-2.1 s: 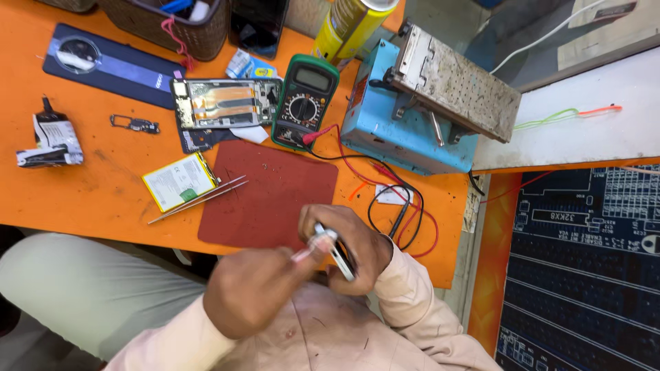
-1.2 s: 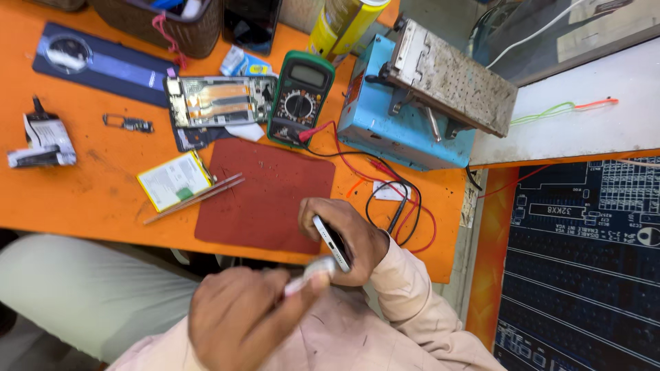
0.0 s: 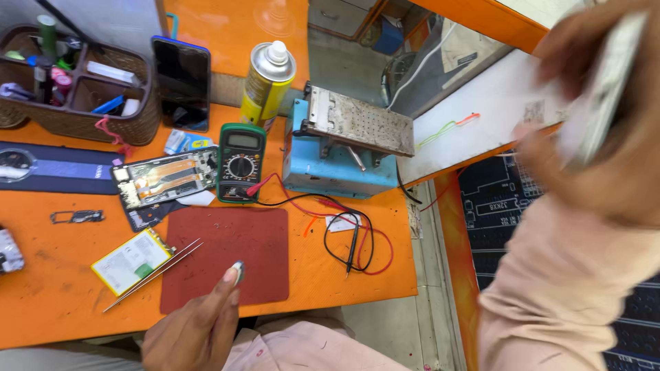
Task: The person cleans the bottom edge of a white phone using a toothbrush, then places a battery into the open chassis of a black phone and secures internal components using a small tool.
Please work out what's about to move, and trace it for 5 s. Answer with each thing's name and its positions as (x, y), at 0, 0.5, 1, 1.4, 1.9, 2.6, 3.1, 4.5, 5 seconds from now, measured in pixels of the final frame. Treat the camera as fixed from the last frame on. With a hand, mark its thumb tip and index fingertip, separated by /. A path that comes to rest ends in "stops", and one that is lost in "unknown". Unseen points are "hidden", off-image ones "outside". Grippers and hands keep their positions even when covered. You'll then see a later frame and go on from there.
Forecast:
pink toothbrush: (231, 282) (246, 270) (245, 273) (210, 271) (210, 261) (210, 261) (240, 253) hidden (272, 225)
open black phone chassis: (168, 177) (168, 177) (168, 177) (168, 177) (168, 177) (179, 171) (173, 177) (130, 244) (179, 285)
left hand: (235, 288)/(229, 267) (239, 302)/(241, 263) (233, 290)/(249, 261) (239, 274)/(253, 253) (190, 260)/(197, 232) (158, 203)/(145, 151) (159, 192)/(148, 164) (146, 282)/(131, 263) (193, 315)/(177, 304)
right hand: (527, 137)/(568, 82) (446, 211)/(464, 180) (403, 213)/(418, 186) (390, 205)/(404, 177) (378, 184)/(397, 158) (252, 243)/(253, 214) (281, 245)/(277, 236) (180, 274)/(169, 255) (196, 259)/(178, 253)

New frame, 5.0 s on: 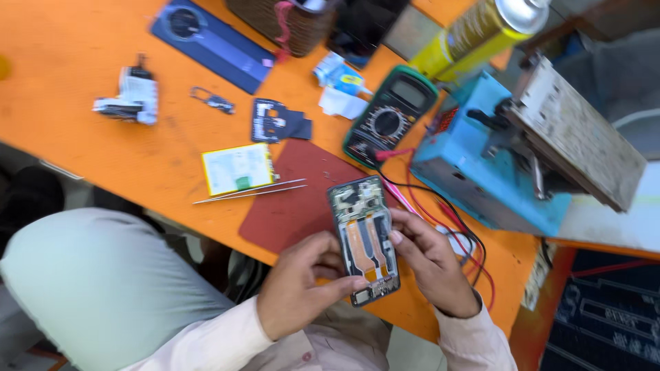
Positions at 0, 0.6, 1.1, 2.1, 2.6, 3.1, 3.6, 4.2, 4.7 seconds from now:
open black phone chassis: (364, 240) (414, 255) (430, 270) (431, 275) (429, 278) (430, 278) (442, 291) (447, 295) (447, 293)
yellow-edged phone battery: (238, 169) (238, 169) (238, 169) (238, 169) (238, 169) (238, 169) (238, 169) (238, 169) (364, 197)
left hand: (361, 284)/(353, 257) (367, 259)/(366, 239) (386, 271)/(398, 258) (384, 281)/(404, 262) (389, 282)/(404, 268) (389, 282)/(403, 266) (391, 284)/(408, 268) (395, 291)/(406, 273) (351, 212)/(368, 168)
right hand: (397, 233)/(383, 211) (429, 252)/(425, 235) (435, 282)/(438, 268) (428, 290)/(417, 269) (428, 294)/(417, 272) (428, 292)/(416, 269) (483, 300)/(476, 276) (557, 335)/(558, 324) (451, 341)/(495, 297)

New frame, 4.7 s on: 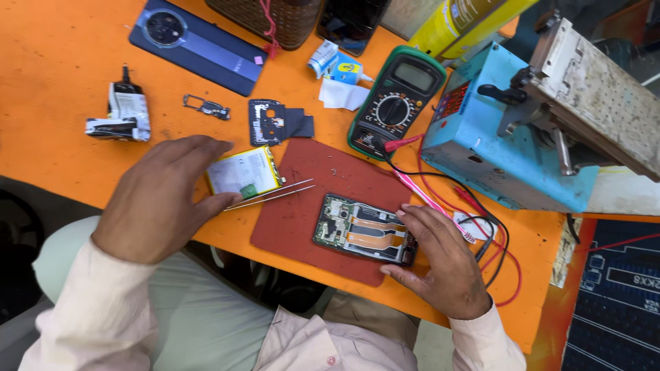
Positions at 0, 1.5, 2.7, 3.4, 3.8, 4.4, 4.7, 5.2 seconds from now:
open black phone chassis: (365, 229) (361, 238) (353, 238) (353, 236) (350, 234) stops
yellow-edged phone battery: (242, 174) (298, 208) (275, 233) (278, 234) (275, 231) (260, 209) stops
metal tweezers: (263, 196) (263, 196) (263, 196) (263, 196) (271, 206) (276, 199) (286, 167) (251, 197)
left hand: (233, 197)/(228, 143) (293, 220)/(279, 184) (264, 221)/(258, 202) (268, 228)/(264, 205) (265, 225)/(256, 205) (277, 201)/(272, 189) (283, 179)/(277, 166) (271, 198)/(263, 174)
right hand: (385, 268)/(404, 213) (424, 242)/(437, 223) (377, 254)/(368, 217) (374, 252)/(359, 211) stops

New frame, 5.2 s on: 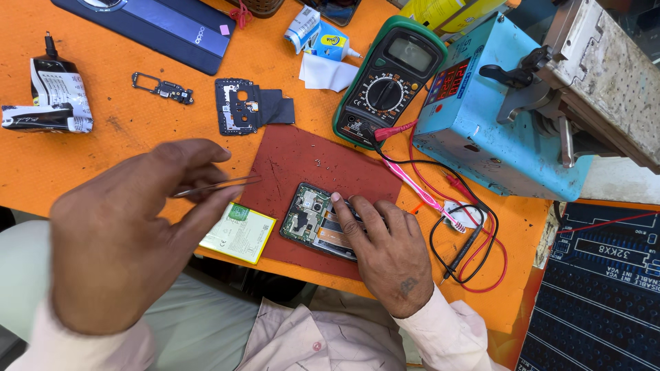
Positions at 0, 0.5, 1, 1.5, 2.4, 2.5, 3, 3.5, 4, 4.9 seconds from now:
metal tweezers: (211, 187) (271, 176) (285, 188) (279, 185) (276, 268) (274, 269) (271, 269) (273, 269) (273, 263) (266, 247)
left hand: (230, 193)/(217, 163) (305, 195)/(299, 179) (314, 203)/(308, 192) (312, 201)/(304, 192) (297, 238)/(304, 219) (296, 240)/(305, 220) (294, 242)/(305, 219) (292, 244)/(304, 220) (301, 233)/(303, 216) (300, 223)/(296, 211)
right hand: (356, 237)/(338, 196) (354, 235)/(338, 195) (353, 237)/(336, 198) (356, 235)/(341, 200) (353, 238)/(339, 200) (352, 239)/(339, 199) (348, 241)/(339, 201) (347, 240)/(338, 200) (350, 243)/(331, 205) (336, 238)/(327, 201)

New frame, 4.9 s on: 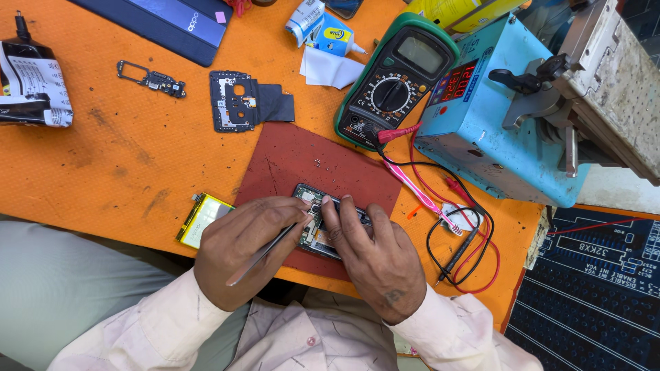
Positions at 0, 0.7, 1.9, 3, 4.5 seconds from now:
open black phone chassis: (330, 225) (330, 227) (332, 230) (329, 234) (346, 240)
yellow-edged phone battery: (208, 223) (208, 223) (208, 223) (208, 223) (241, 252)
metal tweezers: (265, 250) (259, 256) (255, 252) (278, 212) (133, 174)
left hand: (300, 223)/(297, 211) (298, 229)/(294, 212) (299, 229)/(294, 214) (306, 216)/(299, 201) (222, 283)/(235, 212)
right hand: (336, 238)/(328, 199) (348, 246)/(327, 202) (347, 249)/(328, 203) (348, 249)/(326, 206) (371, 286)/(384, 266)

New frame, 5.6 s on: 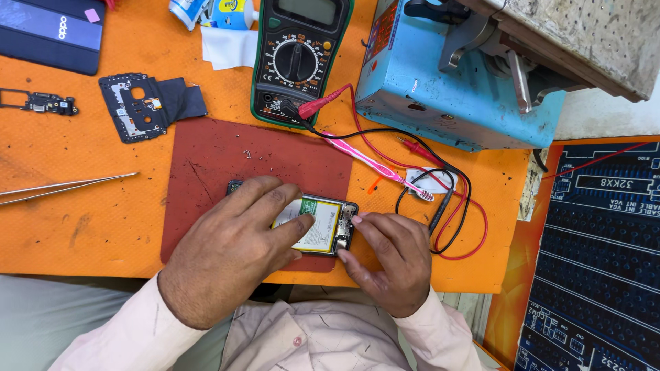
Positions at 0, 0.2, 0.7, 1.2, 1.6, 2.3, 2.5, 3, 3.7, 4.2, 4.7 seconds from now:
open black phone chassis: (293, 218) (289, 218) (275, 213) (279, 212) (270, 213) (275, 222) (277, 223) (278, 226) (258, 209) (287, 209) (272, 205)
yellow-edged phone battery: (303, 224) (301, 224) (294, 216) (301, 217) (283, 236) (284, 239) (286, 239) (286, 243) (277, 225) (303, 215) (292, 209)
left hand: (294, 259)/(304, 218) (296, 265)/(304, 219) (289, 266)/(280, 239) (275, 266)/(280, 236) (257, 241)/(233, 193) (266, 240)/(251, 216) (268, 241)/(252, 218) (271, 247)/(255, 226) (244, 224)/(221, 190) (252, 241)/(223, 202) (288, 257)/(278, 229)
right hand: (345, 247)/(359, 219) (334, 251)/(354, 214) (308, 239)/(314, 200) (295, 224)/(289, 184) (287, 229)/(289, 203) (304, 220)/(296, 208) (305, 220)/(299, 209) (303, 225)/(306, 217) (301, 222)/(299, 181) (321, 211)/(301, 181) (311, 213)/(286, 179)

